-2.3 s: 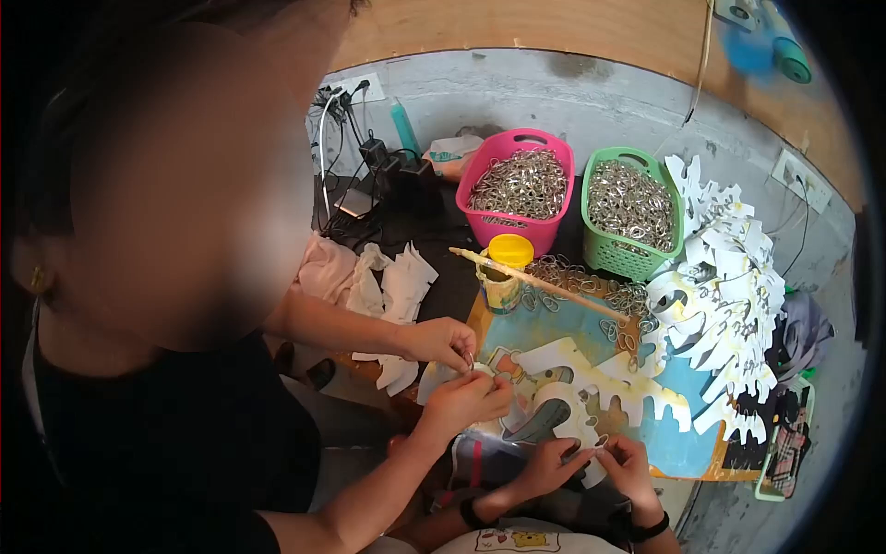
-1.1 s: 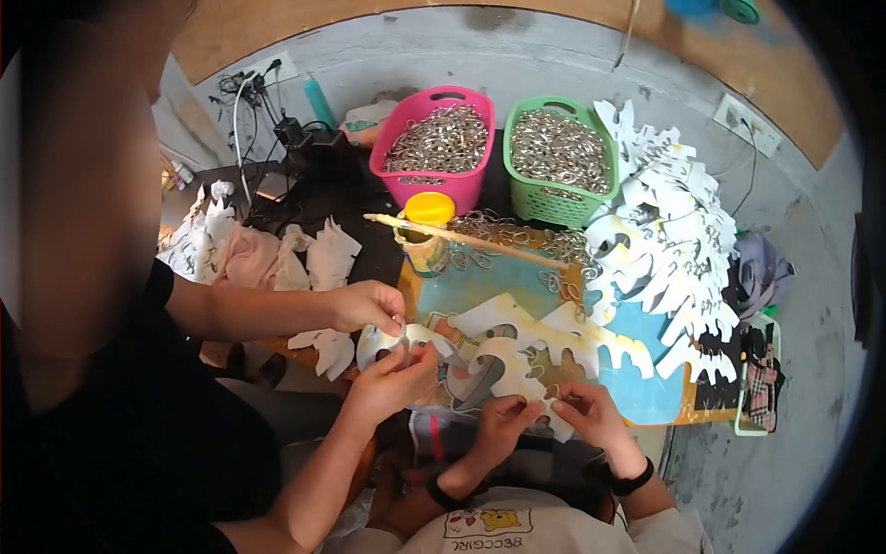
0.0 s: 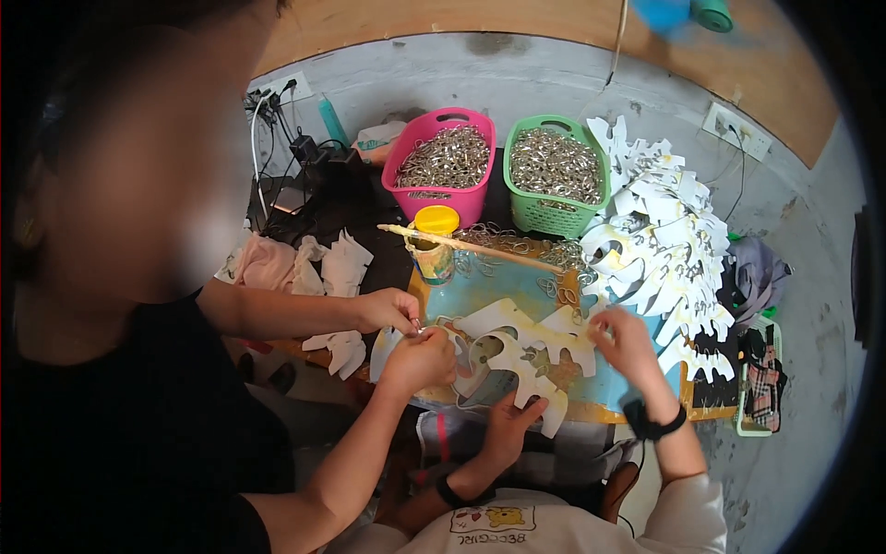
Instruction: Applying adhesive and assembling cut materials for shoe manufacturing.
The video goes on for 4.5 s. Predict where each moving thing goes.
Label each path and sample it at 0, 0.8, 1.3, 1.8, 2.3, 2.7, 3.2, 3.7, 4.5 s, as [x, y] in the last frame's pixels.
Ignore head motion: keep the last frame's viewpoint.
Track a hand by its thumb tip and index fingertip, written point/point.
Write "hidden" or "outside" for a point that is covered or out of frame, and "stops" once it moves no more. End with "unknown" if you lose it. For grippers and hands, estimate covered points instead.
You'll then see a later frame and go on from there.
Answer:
left hand: [544, 400]/[543, 391] [536, 395]/[533, 373] [551, 390]/[546, 370] [553, 388]/[549, 373] [555, 386]/[548, 367] [554, 385]/[538, 361] [559, 387]/[539, 364] [533, 381]/[506, 363] [536, 402]/[518, 379]
right hand: [597, 330]/[598, 322] [590, 326]/[578, 323] [579, 374]/[573, 371] [579, 377]/[578, 368] [575, 379]/[573, 366] [572, 377]/[571, 363] [572, 379]/[574, 373] [580, 391]/[579, 387] [578, 402]/[579, 396]

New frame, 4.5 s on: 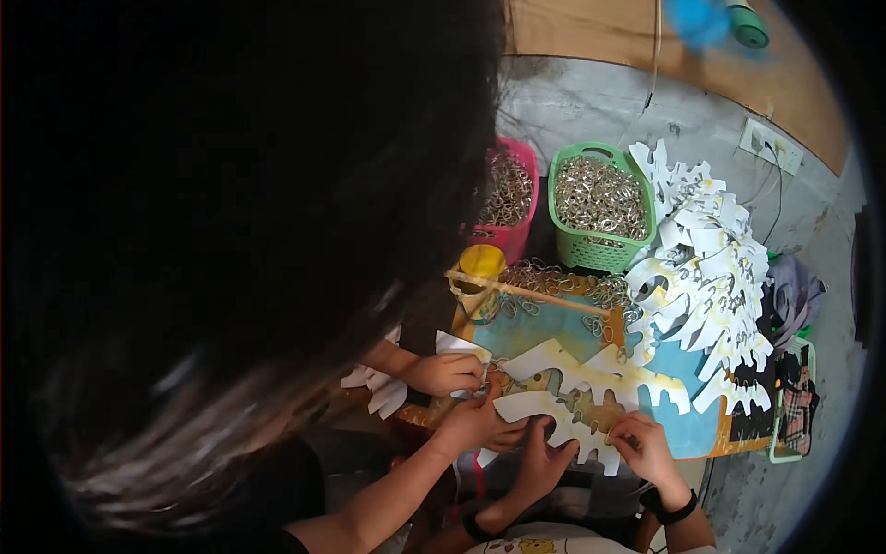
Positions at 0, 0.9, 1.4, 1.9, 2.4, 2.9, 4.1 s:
white notched shoe cutout with glue: [566, 424] [567, 426] [559, 441] stops
left hand: [577, 442]/[560, 419] [577, 444]/[562, 418] [490, 380]/[483, 377] [487, 373]/[475, 367] [457, 377]/[446, 360] [480, 383]/[476, 375] [444, 377]/[439, 374]

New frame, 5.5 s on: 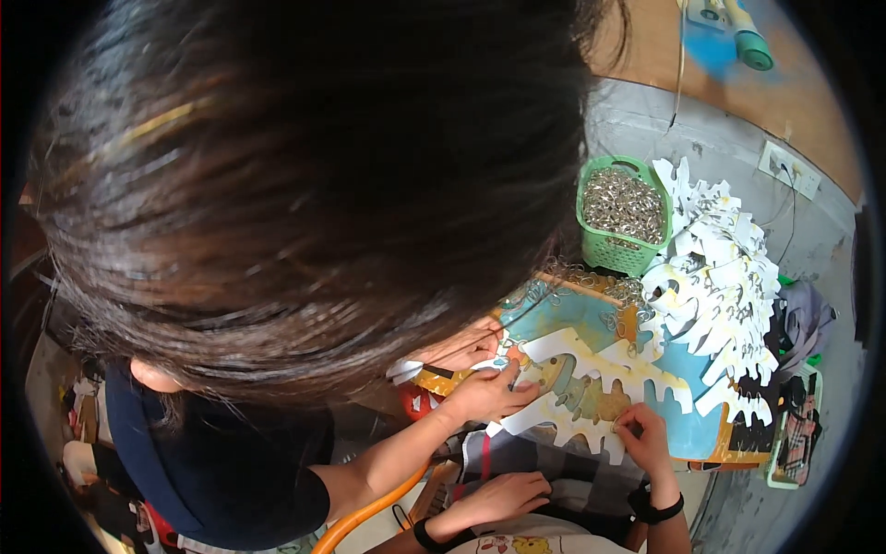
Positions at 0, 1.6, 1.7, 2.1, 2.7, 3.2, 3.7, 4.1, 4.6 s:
white notched shoe cutout with metal rings: [497, 357] [497, 357] [497, 357] [497, 357] [497, 357] [479, 357] [488, 367] [487, 373] [495, 373]
left hand: [548, 500]/[549, 491] [550, 500]/[551, 489] [550, 499]/[551, 489] [514, 475]/[511, 468] [482, 383]/[511, 393] [493, 362]/[510, 362] [511, 369]/[521, 365] [509, 371]/[515, 364] [502, 381]/[519, 367]
right hand: [622, 428]/[627, 425] [621, 428]/[625, 425] [621, 429]/[625, 425] [622, 429]/[626, 428] [628, 426]/[628, 421] [623, 417]/[624, 402] [555, 353]/[567, 345] [524, 374]/[526, 370] [520, 379]/[518, 368]

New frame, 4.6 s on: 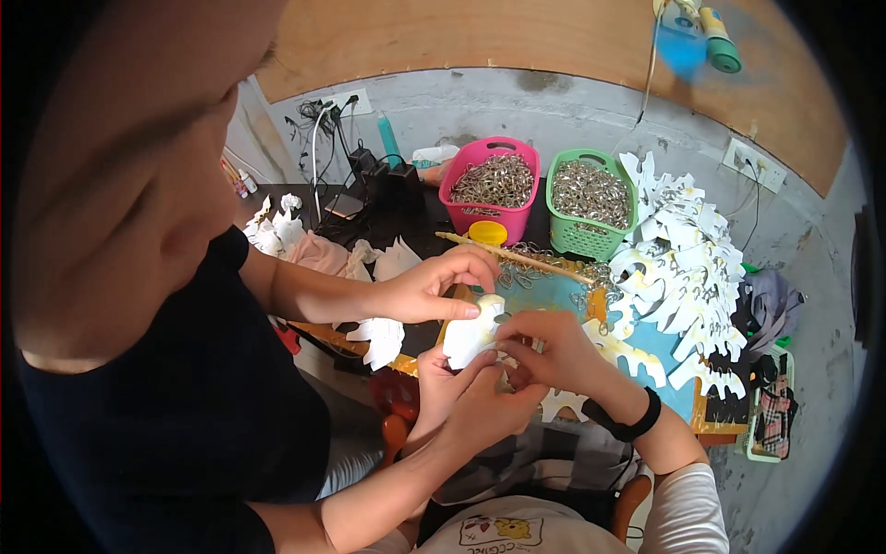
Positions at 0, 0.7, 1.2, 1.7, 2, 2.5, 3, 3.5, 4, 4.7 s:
white notched shoe cutout with metal rings: [480, 345] [498, 350] [485, 343] [493, 336] [508, 344] [502, 337] [498, 346] [500, 333] [509, 352] [514, 354]
left hand: [483, 359]/[498, 345] [503, 370]/[520, 374] [493, 359]/[505, 375] [488, 308]/[492, 307] [501, 317]/[503, 304] [501, 327]/[495, 311] [510, 342]/[504, 329] [507, 341]/[506, 341] [514, 365]/[505, 351] [507, 328]/[516, 325]
right hand: [504, 351]/[501, 340] [513, 347]/[508, 346] [501, 369]/[496, 371] [507, 341]/[501, 342] [535, 334]/[528, 336] [523, 337]/[522, 325] [524, 340]/[528, 332] [526, 331]/[534, 320] [523, 345]/[524, 346] [528, 339]/[520, 345]

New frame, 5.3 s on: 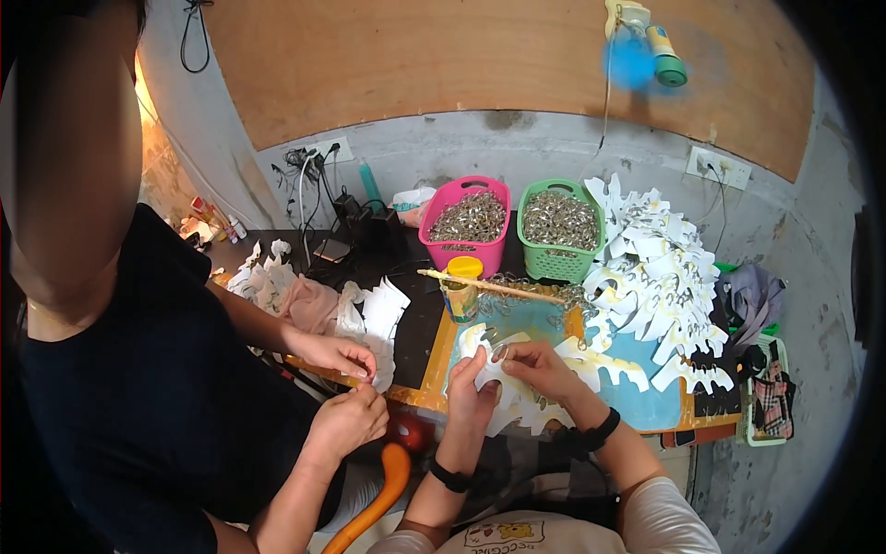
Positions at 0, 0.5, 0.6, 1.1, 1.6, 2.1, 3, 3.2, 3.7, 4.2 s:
white notched shoe cutout with metal rings: [491, 367] [481, 369] [488, 369] [474, 363] [471, 370] [482, 371] [434, 368] stops
left hand: [478, 348]/[489, 348] [477, 378]/[487, 356] [487, 378]/[494, 358] [474, 366]/[474, 357] [456, 352]/[461, 353] [457, 365]/[455, 356] [560, 442]/[556, 439] [576, 451]/[571, 449] [582, 443]/[577, 439] [577, 437]/[579, 435]
right hand: [503, 362]/[500, 368] [500, 355]/[497, 365] [501, 355]/[497, 364] [483, 345]/[480, 364] [471, 346]/[468, 363] [479, 341]/[480, 359] [603, 389]/[604, 385] [605, 350]/[605, 351] [584, 362]/[584, 356] [588, 436]/[592, 415]

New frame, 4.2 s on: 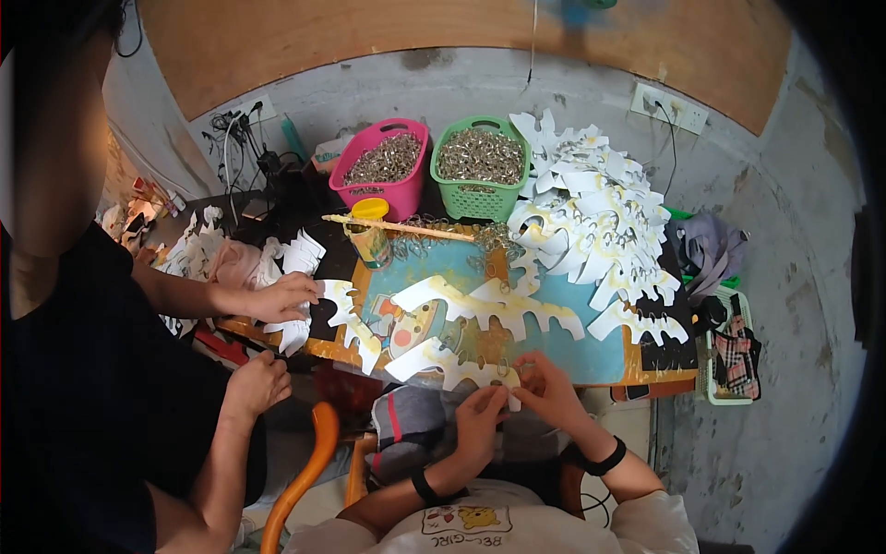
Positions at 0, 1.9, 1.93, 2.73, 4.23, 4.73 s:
white notched shoe cutout with glue: [455, 370] [462, 344] [461, 343] [458, 353] [488, 355] [475, 346]
small metal ring: [512, 379] hidden hidden hidden [524, 350] [530, 355]
left hand: [506, 390]/[510, 388] [522, 351]/[522, 329] [520, 350]/[520, 328] [519, 353]/[519, 350] [514, 364]/[523, 344] [511, 371]/[524, 359]
right hand: [519, 389]/[521, 366] [536, 346]/[539, 341] [535, 346]/[539, 341] [534, 352]/[530, 345] [545, 361]/[534, 351] [555, 373]/[538, 362]

